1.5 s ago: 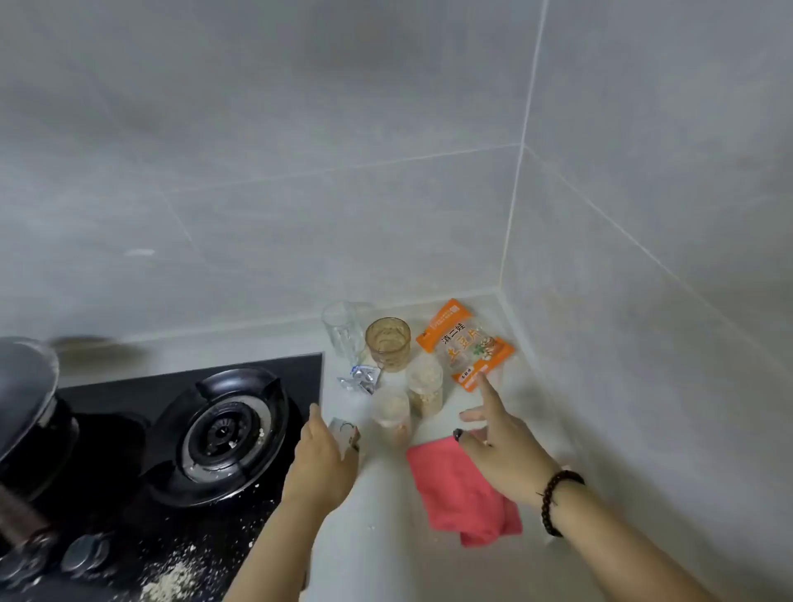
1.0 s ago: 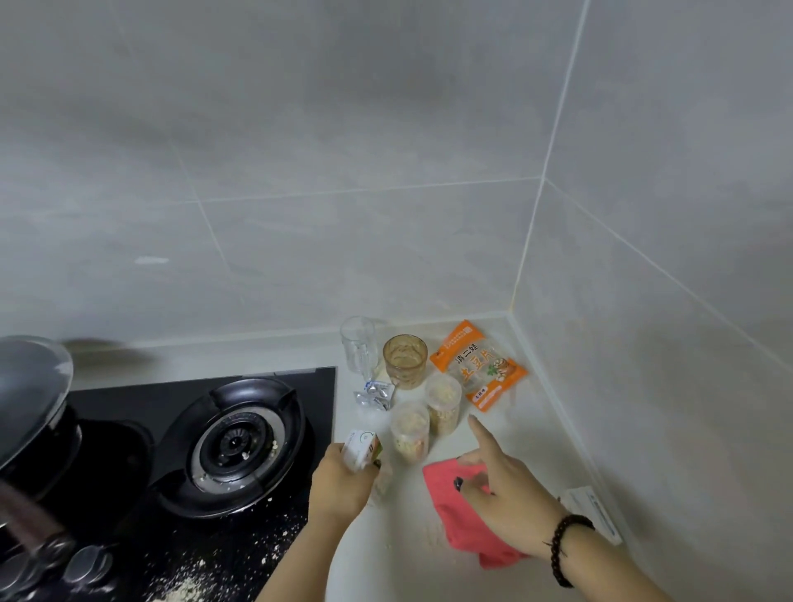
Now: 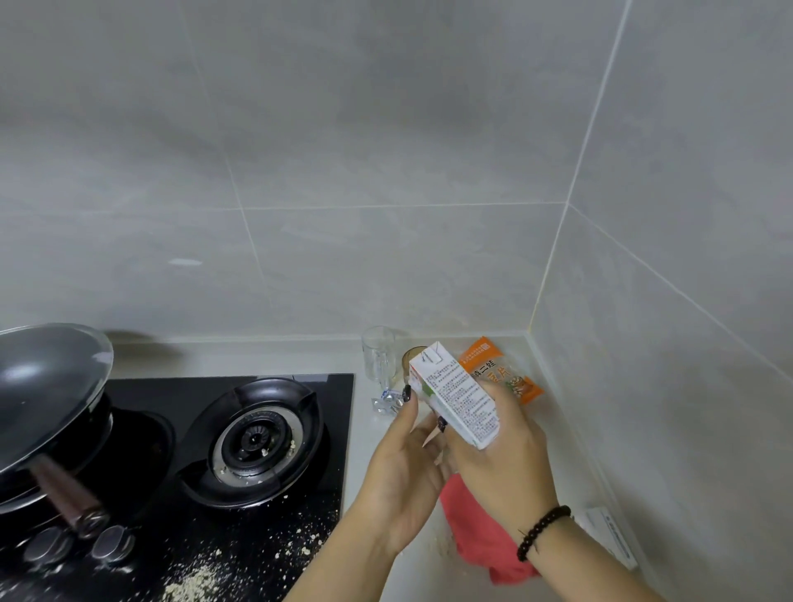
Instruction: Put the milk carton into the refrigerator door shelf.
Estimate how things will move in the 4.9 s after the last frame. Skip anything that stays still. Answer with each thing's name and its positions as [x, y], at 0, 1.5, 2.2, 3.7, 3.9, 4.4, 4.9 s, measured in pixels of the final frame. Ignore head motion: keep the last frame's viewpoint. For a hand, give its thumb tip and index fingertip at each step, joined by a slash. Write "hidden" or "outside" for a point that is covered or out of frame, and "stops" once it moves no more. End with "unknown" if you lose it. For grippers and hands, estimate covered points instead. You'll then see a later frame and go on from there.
white and green milk carton: [454, 395] [462, 450] [457, 471] [500, 476] [511, 481] [462, 557] outside
white and green milk carton: [607, 537] [584, 536] [549, 496] [550, 453] [561, 453] [501, 515] outside
left hand: [422, 395]/[460, 395] [455, 422]/[480, 418] [451, 430]/[479, 421] [529, 448]/[549, 435] [546, 454]/[556, 435] [491, 521]/[489, 492] outside
right hand: [446, 424]/[460, 383] [576, 529]/[606, 479] [537, 457]/[546, 413] [536, 478]/[524, 424] [542, 481]/[534, 424] [495, 555]/[476, 504] outside

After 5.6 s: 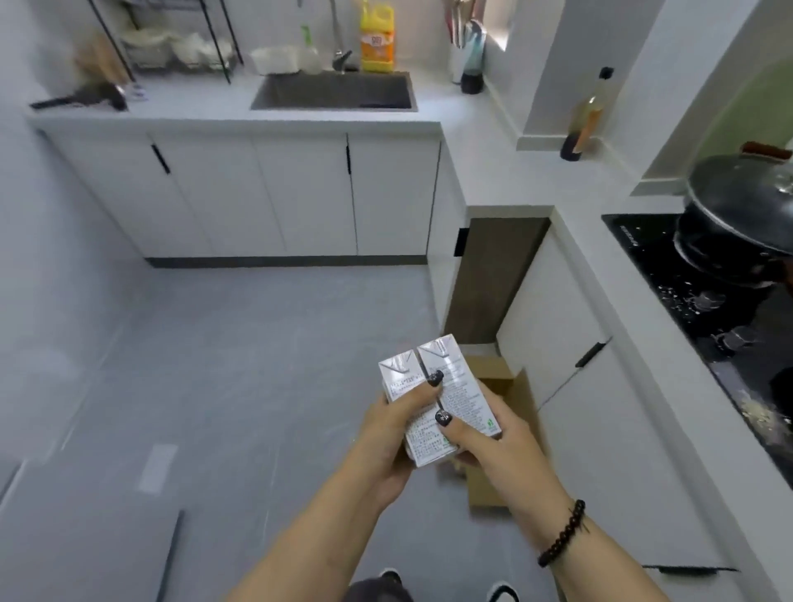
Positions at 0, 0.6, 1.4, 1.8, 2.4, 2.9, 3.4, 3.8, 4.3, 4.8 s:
white and green milk carton: [411, 408] [99, 484] outside outside hidden hidden hidden hidden hidden hidden
white and green milk carton: [460, 390] [120, 437] outside outside hidden hidden hidden hidden hidden hidden
left hand: [446, 392]/[444, 377] [119, 447]/[130, 435] outside outside unknown
right hand: [441, 421]/[442, 374] [126, 481]/[87, 438] outside unknown

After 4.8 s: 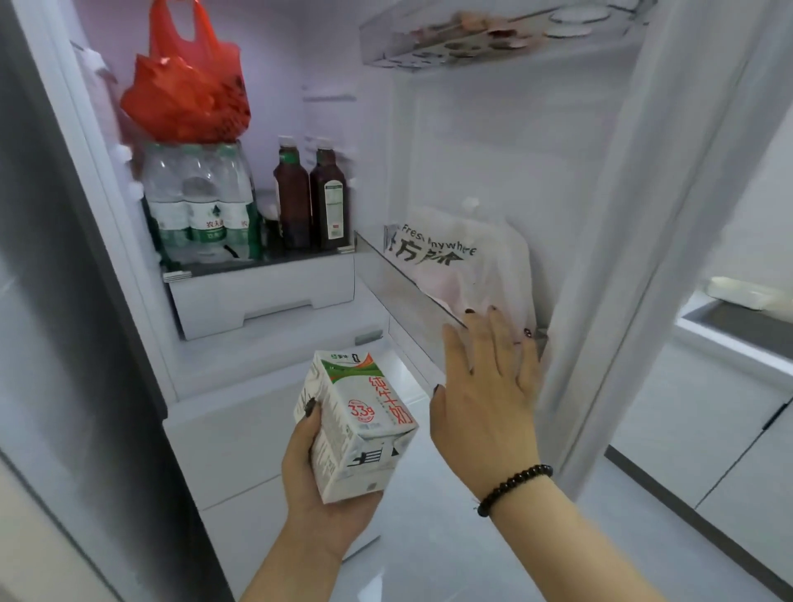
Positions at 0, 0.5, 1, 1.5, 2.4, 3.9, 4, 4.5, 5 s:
white and green milk carton: [327, 444] [357, 350] [365, 281] [406, 236] [416, 160] [401, 99] [401, 100] [403, 99] [406, 92]
white and green milk carton: [365, 410] [390, 327] [396, 259] [437, 219] [449, 150] [433, 8] [433, 13] [436, 16] [444, 17]
white refrigerator door: [527, 217] [555, 196] [568, 177] [560, 157] stops
left hand: [332, 420]/[359, 383] [367, 322]/[392, 309] [379, 257]/[396, 251] [427, 222]/[443, 218] [432, 132]/[447, 140] [409, 72]/[417, 62] [411, 72]/[417, 64] [410, 67]/[423, 69] [412, 61]/[424, 62]
right hand: [454, 399]/[456, 334] [469, 336]/[478, 298] [477, 320]/[484, 273] [486, 244]/[481, 244] [441, 144]/[468, 102] [437, 0]/outside [439, 4]/outside [461, 7]/outside [450, 9]/outside

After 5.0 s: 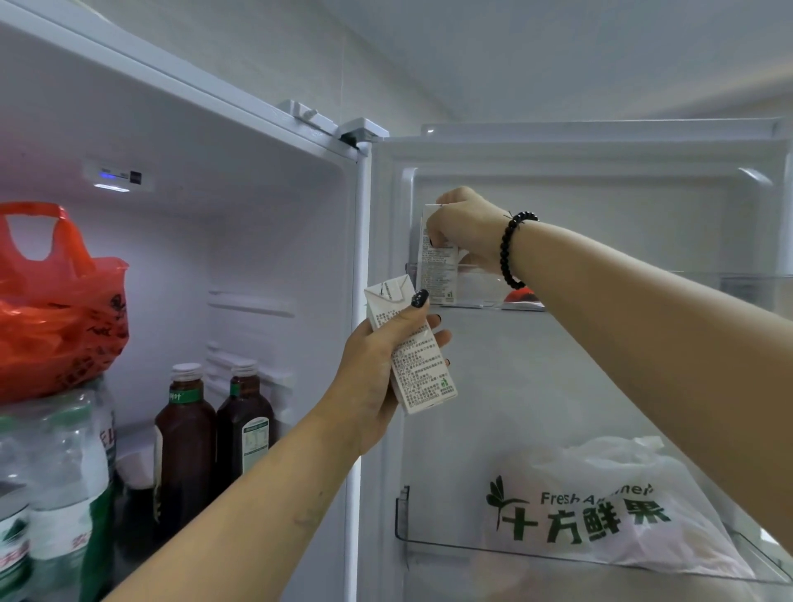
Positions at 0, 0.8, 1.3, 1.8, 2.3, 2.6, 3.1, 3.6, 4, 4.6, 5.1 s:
white and green milk carton: [411, 345] [460, 363] [492, 311] [515, 225] [500, 212] [478, 246] [477, 254] [478, 256] [491, 257] stops
left hand: [428, 314]/[426, 304] [486, 326]/[481, 306] [515, 336]/[498, 320] [475, 258]/[489, 258] [475, 314]/[460, 249] [476, 324]/[461, 258] [535, 446]/[524, 368] [530, 539]/[532, 497] [522, 538]/[520, 501] [512, 532]/[506, 479] outside/[620, 528]
right hand: [440, 244]/[431, 220] [423, 301]/[430, 283] [478, 251]/[480, 247] [506, 195]/[499, 194] [487, 190]/[507, 172] [468, 229]/[475, 215] [469, 239]/[471, 222] [462, 237]/[475, 218] [513, 342]/[509, 296] outside/[675, 582] outside

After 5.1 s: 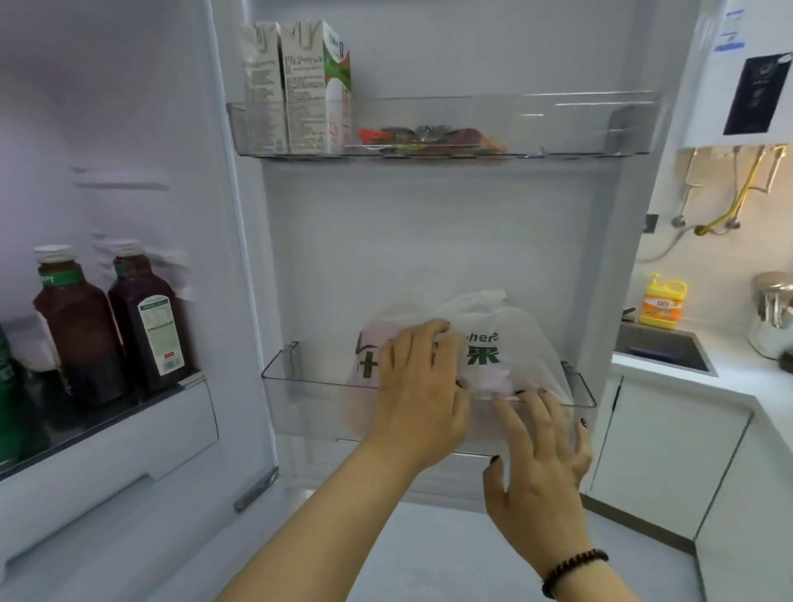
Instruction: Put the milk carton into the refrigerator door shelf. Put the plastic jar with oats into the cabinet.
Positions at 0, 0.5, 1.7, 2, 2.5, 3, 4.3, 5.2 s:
white refrigerator door: [440, 230] [438, 251] [195, 350] [95, 326] [37, 330] [30, 322] [68, 337] [68, 337]
left hand: [452, 388]/[455, 340] [647, 313]/[629, 286] unknown
right hand: [497, 469]/[497, 399] [687, 351]/[709, 291] unknown

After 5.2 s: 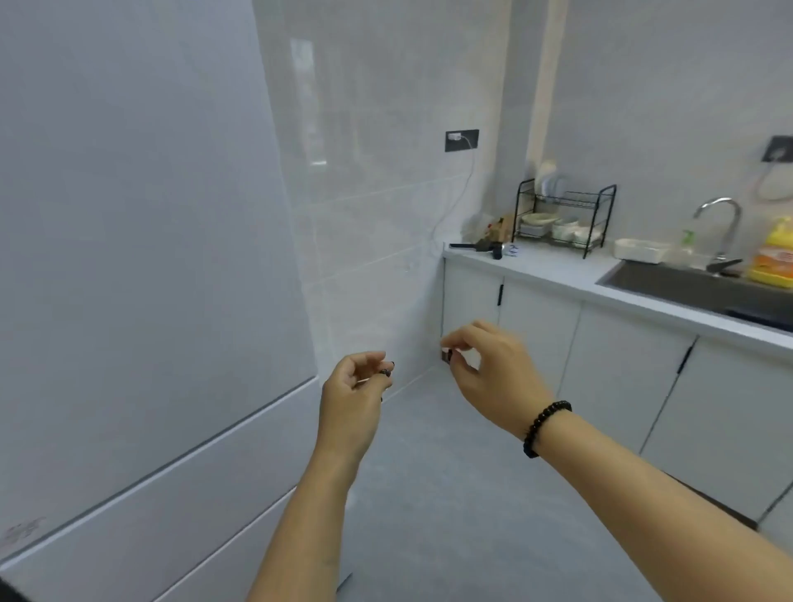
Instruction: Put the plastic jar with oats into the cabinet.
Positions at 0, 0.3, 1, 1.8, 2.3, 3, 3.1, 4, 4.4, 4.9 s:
left hand: [385, 376]/[387, 355] [552, 390]/[560, 371] outside unknown
right hand: [456, 352]/[442, 346] [627, 384]/[620, 359] outside unknown

